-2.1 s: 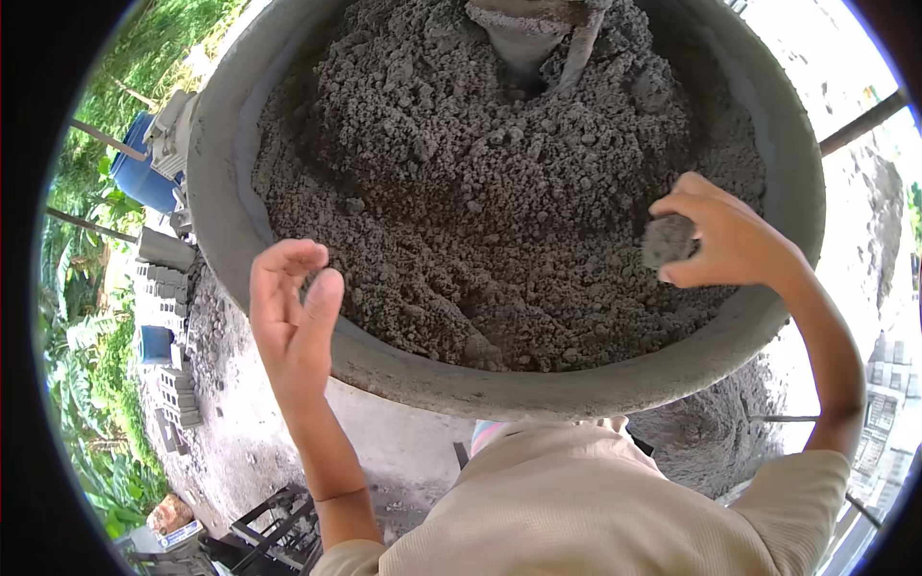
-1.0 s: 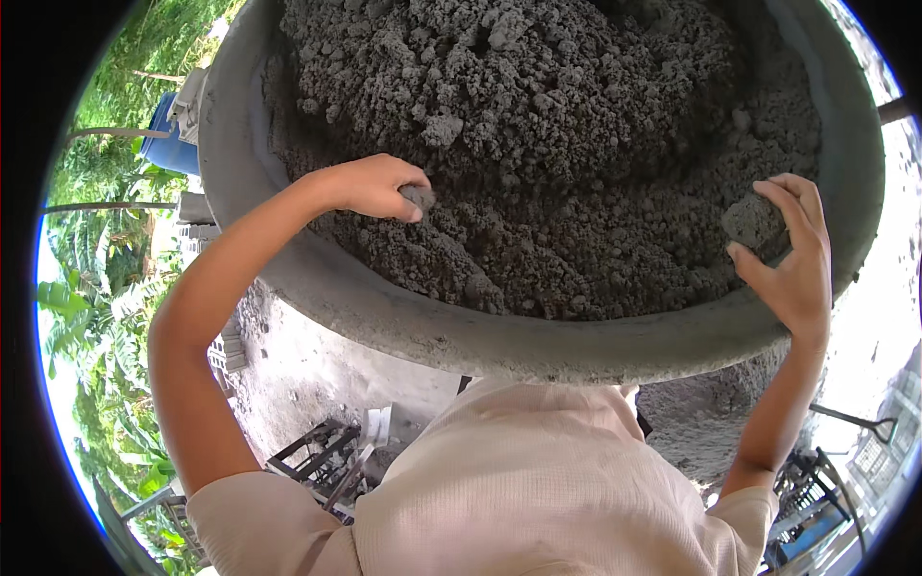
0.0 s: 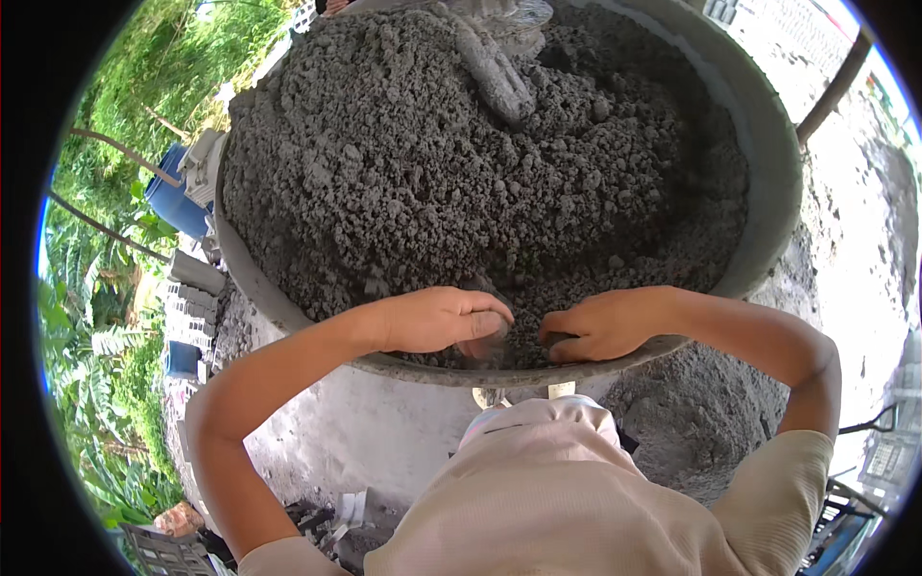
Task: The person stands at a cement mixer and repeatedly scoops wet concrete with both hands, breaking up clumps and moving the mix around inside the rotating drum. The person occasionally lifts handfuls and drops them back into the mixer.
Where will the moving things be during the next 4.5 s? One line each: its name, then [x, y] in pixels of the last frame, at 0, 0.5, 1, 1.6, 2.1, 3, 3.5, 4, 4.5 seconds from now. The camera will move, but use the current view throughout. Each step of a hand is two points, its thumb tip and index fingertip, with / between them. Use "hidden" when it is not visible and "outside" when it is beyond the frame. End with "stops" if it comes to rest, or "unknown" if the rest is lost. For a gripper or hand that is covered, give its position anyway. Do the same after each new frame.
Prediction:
small gray concrete clump: [487, 337] outside hidden hidden hidden hidden hidden hidden hidden
left hand: [500, 307]/[505, 310] [688, 21]/outside unknown

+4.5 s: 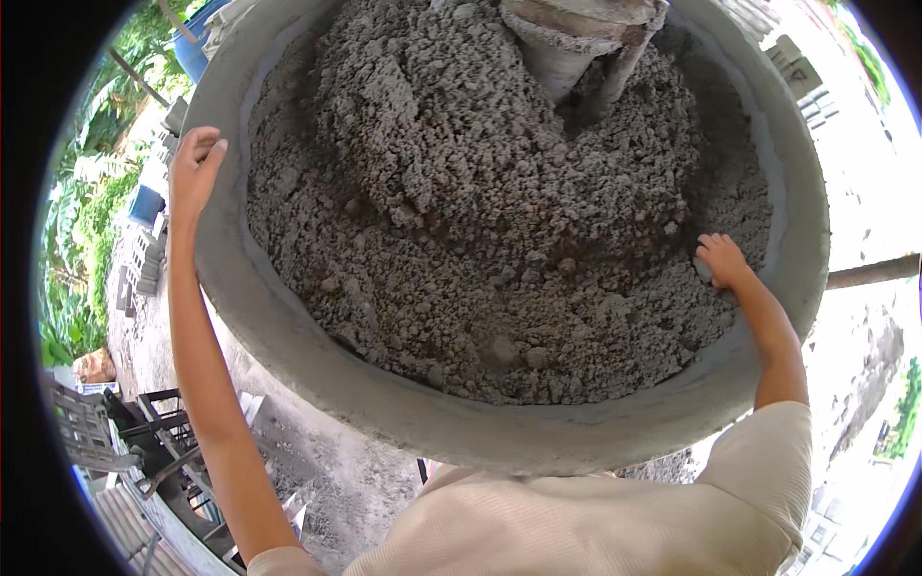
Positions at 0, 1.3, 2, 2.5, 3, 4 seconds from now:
large angular concrete clump: [703, 268] [286, 274] [252, 210] [308, 218] [410, 335] [279, 171]
left hand: [221, 142]/[216, 133] [142, 120]/[144, 119] [210, 69]/[221, 60] [248, 48]/[244, 56] [252, 91]/[277, 80] [248, 126]/[283, 119]
right hand: [714, 278]/[702, 252] [351, 301]/[360, 195] [304, 225]/[415, 191] [382, 253]/[505, 276] [500, 346]/[599, 409] [332, 199]/[417, 155]

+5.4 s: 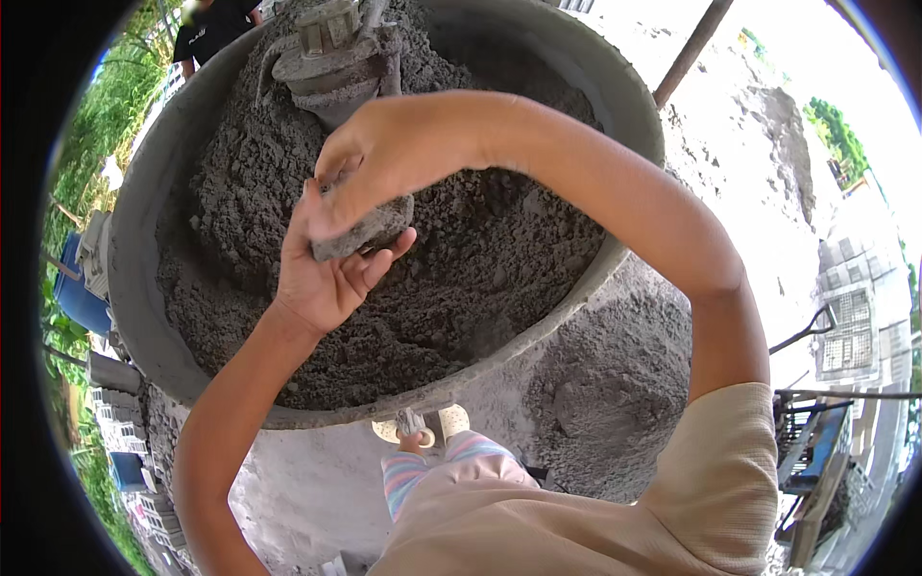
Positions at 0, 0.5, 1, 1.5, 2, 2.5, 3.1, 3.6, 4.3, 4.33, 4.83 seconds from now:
large angular concrete clump: [367, 230] [209, 352] [210, 341] [200, 370] [191, 387] hidden hidden hidden hidden hidden hidden
oblong gray concrete clump: hidden [221, 315] [212, 294] [175, 328] [159, 348] hidden hidden hidden hidden hidden hidden
round gray concrete clump: hidden hidden [552, 204] [438, 245] [322, 250] hidden hidden hidden hidden hidden hidden
left hand: [307, 181]/[375, 195] [186, 329]/[200, 312] [194, 331]/[201, 299] [191, 347]/[189, 311] [172, 368]/[172, 326] unknown
right hand: [340, 208]/[364, 179] [575, 220]/[552, 205] [571, 220]/[545, 190] [450, 325]/[434, 275] [292, 282]/[344, 163] unknown

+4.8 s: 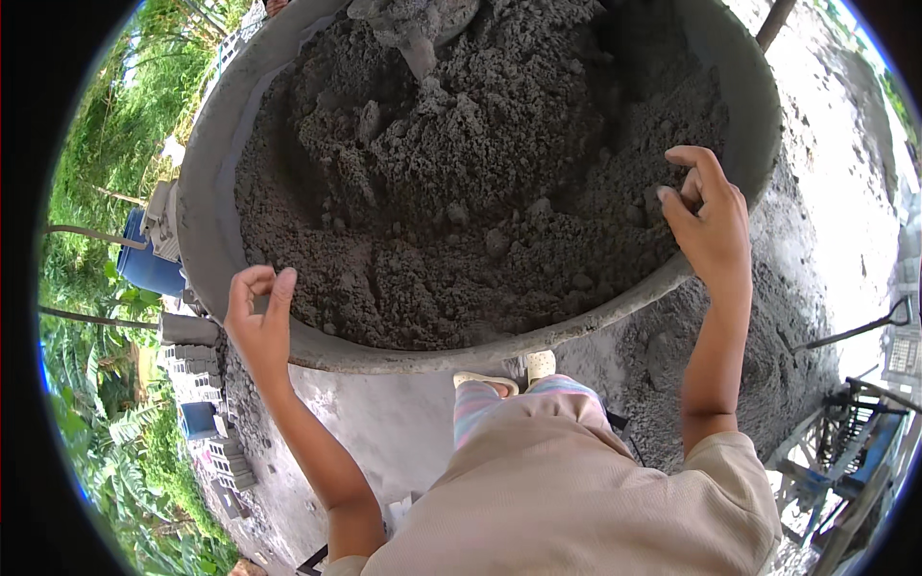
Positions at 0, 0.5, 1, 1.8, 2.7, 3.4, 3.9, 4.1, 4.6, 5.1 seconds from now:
gray concrete clump: [497, 242] [497, 242] [511, 233] [534, 217] [422, 273] outside hidden hidden hidden hidden
left hand: [284, 275]/[269, 268] [260, 294]/[277, 290] [237, 347]/[239, 325] [235, 345]/[241, 327] [198, 303]/[209, 293] [232, 263]/[201, 241] [202, 420]/[182, 411] [233, 469]/[220, 469] [441, 529]/[447, 531] [276, 422]/[276, 419]
right hand: [656, 215]/[668, 154] [561, 239]/[535, 217] [543, 226]/[529, 216] [549, 227]/[550, 207] [422, 270]/[446, 275] unknown

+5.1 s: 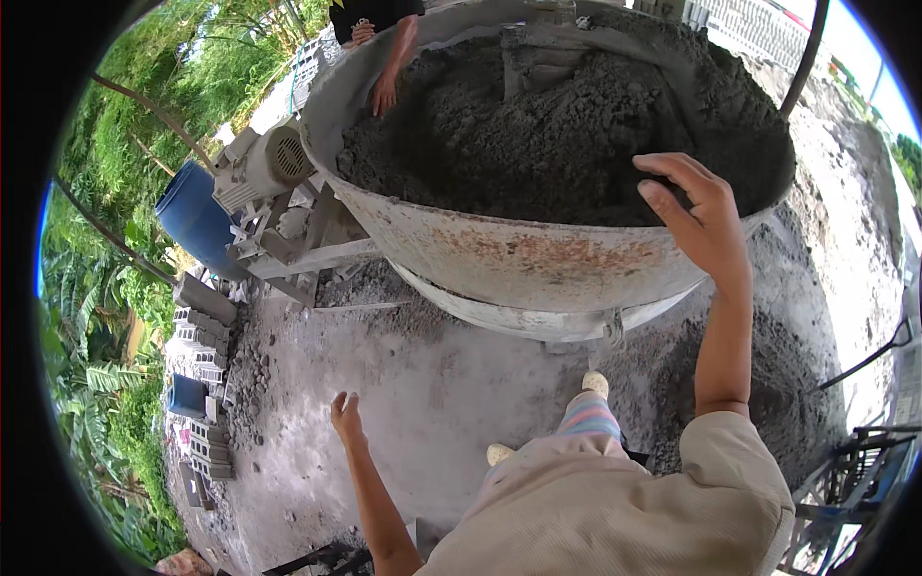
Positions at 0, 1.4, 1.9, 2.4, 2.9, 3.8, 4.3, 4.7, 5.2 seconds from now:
smooth oval concrete clump: hidden hidden hidden hidden hidden [712, 184] [434, 92] [314, 172] [344, 152]
rough gray concrete clump: hidden hidden hidden hidden hidden [687, 145] [567, 117] [458, 110] [346, 120]
left hand: [352, 399]/[347, 398] [513, 194]/[491, 195] [670, 166]/[664, 157] [692, 173]/[695, 167] [707, 174]/[701, 170] [705, 152]/[679, 152] [389, 95]/[410, 85] [297, 163]/[313, 146] [326, 116]/[351, 116]
right hand: [641, 190]/[636, 166] [742, 156]/[744, 153] [731, 169]/[724, 168] [732, 173]/[722, 171] [740, 168]/[733, 166] [724, 186]/[698, 168] [435, 112]/[411, 69] [438, 100]/[417, 56] [574, 120]/[554, 91]

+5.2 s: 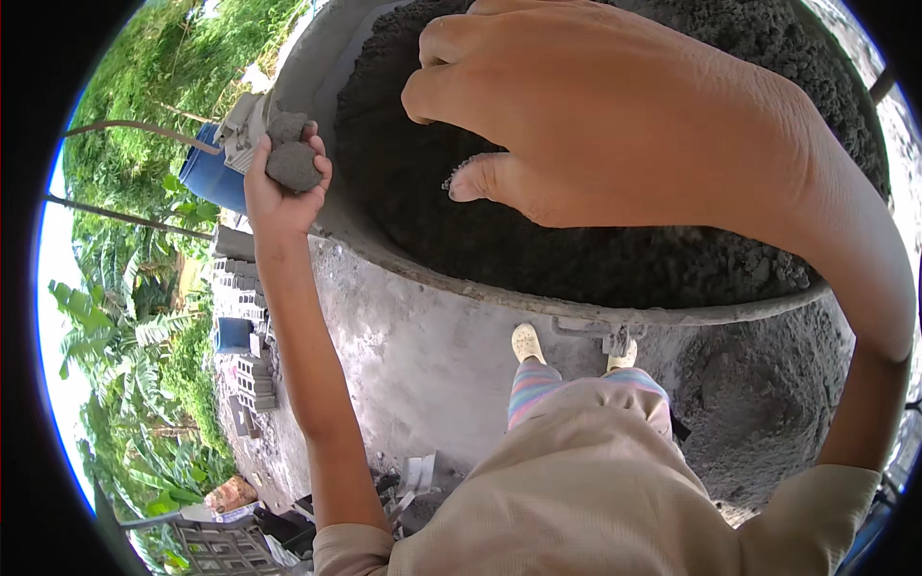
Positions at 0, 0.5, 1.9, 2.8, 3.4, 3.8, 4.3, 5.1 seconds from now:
smooth oval concrete clump: [294, 166] hidden [293, 136] [300, 145] [294, 137] [267, 137] [268, 132] [295, 73]
rough gray concrete clump: [288, 130] [340, 106] [273, 100] [278, 111] [262, 123] [233, 123] [245, 109] hidden
small round concrete clump: hidden hidden hidden hidden [705, 105] [711, 274] [635, 185] hidden
left hand: [263, 136]/[294, 121] [340, 112]/[338, 95] [264, 102]/[264, 101] [269, 112]/[274, 109] [268, 106]/[271, 110] [245, 108]/[247, 114] [243, 107]/[246, 111] [279, 67]/[298, 45]
right hand: [497, 174]/[476, 103] [453, 193]/[445, 181] [435, 157]/[440, 142] [561, 206]/[556, 197] [723, 119]/[713, 94] [707, 271]/[695, 243] [621, 194]/[638, 182] [234, 58]/[258, 3]

